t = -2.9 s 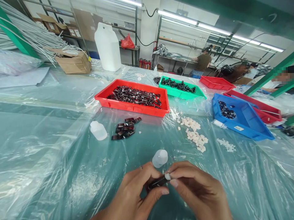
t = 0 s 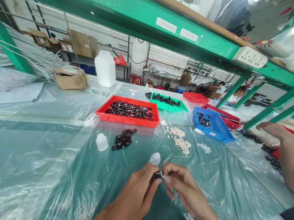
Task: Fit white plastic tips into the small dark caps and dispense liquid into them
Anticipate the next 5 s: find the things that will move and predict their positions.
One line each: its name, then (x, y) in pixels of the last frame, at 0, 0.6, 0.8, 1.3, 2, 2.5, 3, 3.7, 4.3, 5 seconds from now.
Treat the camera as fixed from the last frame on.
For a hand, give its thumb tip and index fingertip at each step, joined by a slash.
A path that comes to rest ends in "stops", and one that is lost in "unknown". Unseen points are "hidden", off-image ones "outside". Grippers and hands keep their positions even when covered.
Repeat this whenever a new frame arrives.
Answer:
small dark cap: (158, 175) (158, 178) (158, 179) (159, 180) (159, 179) (159, 179) (141, 117) hidden hidden hidden
small dark cap: hidden hidden hidden hidden hidden hidden hidden hidden (130, 140) (141, 150)
translucent squeeze bottle: (155, 159) (155, 159) (155, 159) (155, 159) (155, 159) (155, 159) (155, 159) (155, 161) (143, 172) (165, 153)
left hand: (157, 178)/(160, 182) (157, 181)/(163, 182) (158, 183)/(164, 183) (158, 183)/(165, 186) (158, 183)/(165, 182) (154, 183)/(163, 180) (151, 115)/(147, 115) (146, 134)/(144, 131) (134, 139)/(131, 139) (142, 153)/(146, 148)
right hand: (164, 174)/(165, 180) (162, 174)/(161, 178) (163, 176)/(163, 179) (163, 178)/(163, 180) (162, 175)/(161, 179) (160, 175)/(162, 180) (198, 185)/(194, 193) (162, 168)/(162, 157) (150, 175)/(147, 168) (170, 153)/(164, 147)

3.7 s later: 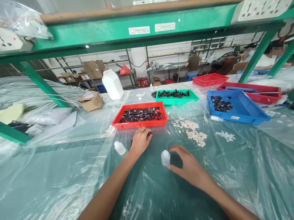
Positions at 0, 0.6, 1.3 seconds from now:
small dark cap: hidden (138, 143) (146, 151)
translucent squeeze bottle: (166, 158) (156, 169) (171, 150)
left hand: (153, 135)/(151, 132) (140, 142)/(139, 142) (147, 153)/(149, 149)
right hand: (169, 165)/(169, 154) (160, 172)/(157, 165) (171, 151)/(167, 145)

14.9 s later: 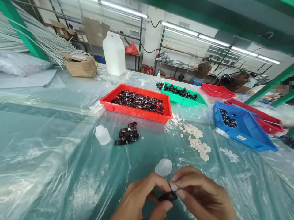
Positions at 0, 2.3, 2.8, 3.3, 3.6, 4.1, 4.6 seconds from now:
small dark cap: hidden hidden hidden (170, 197) (167, 202) (165, 200) (162, 202)
white oval plastic tip: (174, 187) hidden hidden hidden (174, 198) (172, 197) (170, 198)
right hand: (179, 190)/(176, 191) (221, 146)/(224, 143) (221, 144)/(225, 141) (220, 138)/(221, 136) (213, 150)/(208, 152) (180, 195)/(180, 194) (180, 200)/(177, 199)

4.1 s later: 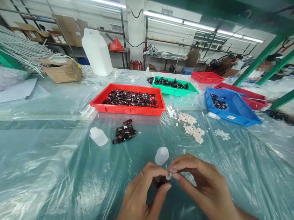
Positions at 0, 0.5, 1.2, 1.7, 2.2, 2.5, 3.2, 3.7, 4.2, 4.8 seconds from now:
small dark cap: hidden hidden hidden hidden hidden hidden (148, 150) (156, 149) (158, 148) (158, 153)
translucent squeeze bottle: (162, 156) (162, 156) (162, 156) (162, 156) (161, 156) (161, 155) (171, 151) (176, 151) (180, 151) (185, 153)
left hand: (164, 182)/(169, 178) (162, 182)/(166, 183) (160, 181)/(166, 183) (145, 104)/(148, 94) (137, 131)/(134, 127) (140, 134)/(138, 130) (151, 152)/(154, 149) (152, 152)/(163, 144) (148, 152)/(161, 141) (149, 155)/(161, 148)
right hand: (175, 174)/(173, 172) (175, 178)/(170, 176) (174, 184)/(169, 188) (194, 142)/(191, 138) (175, 162)/(168, 152) (168, 163)/(165, 153) (172, 155)/(168, 144) (172, 156)/(173, 141) (181, 154)/(180, 144) (190, 154)/(183, 144)

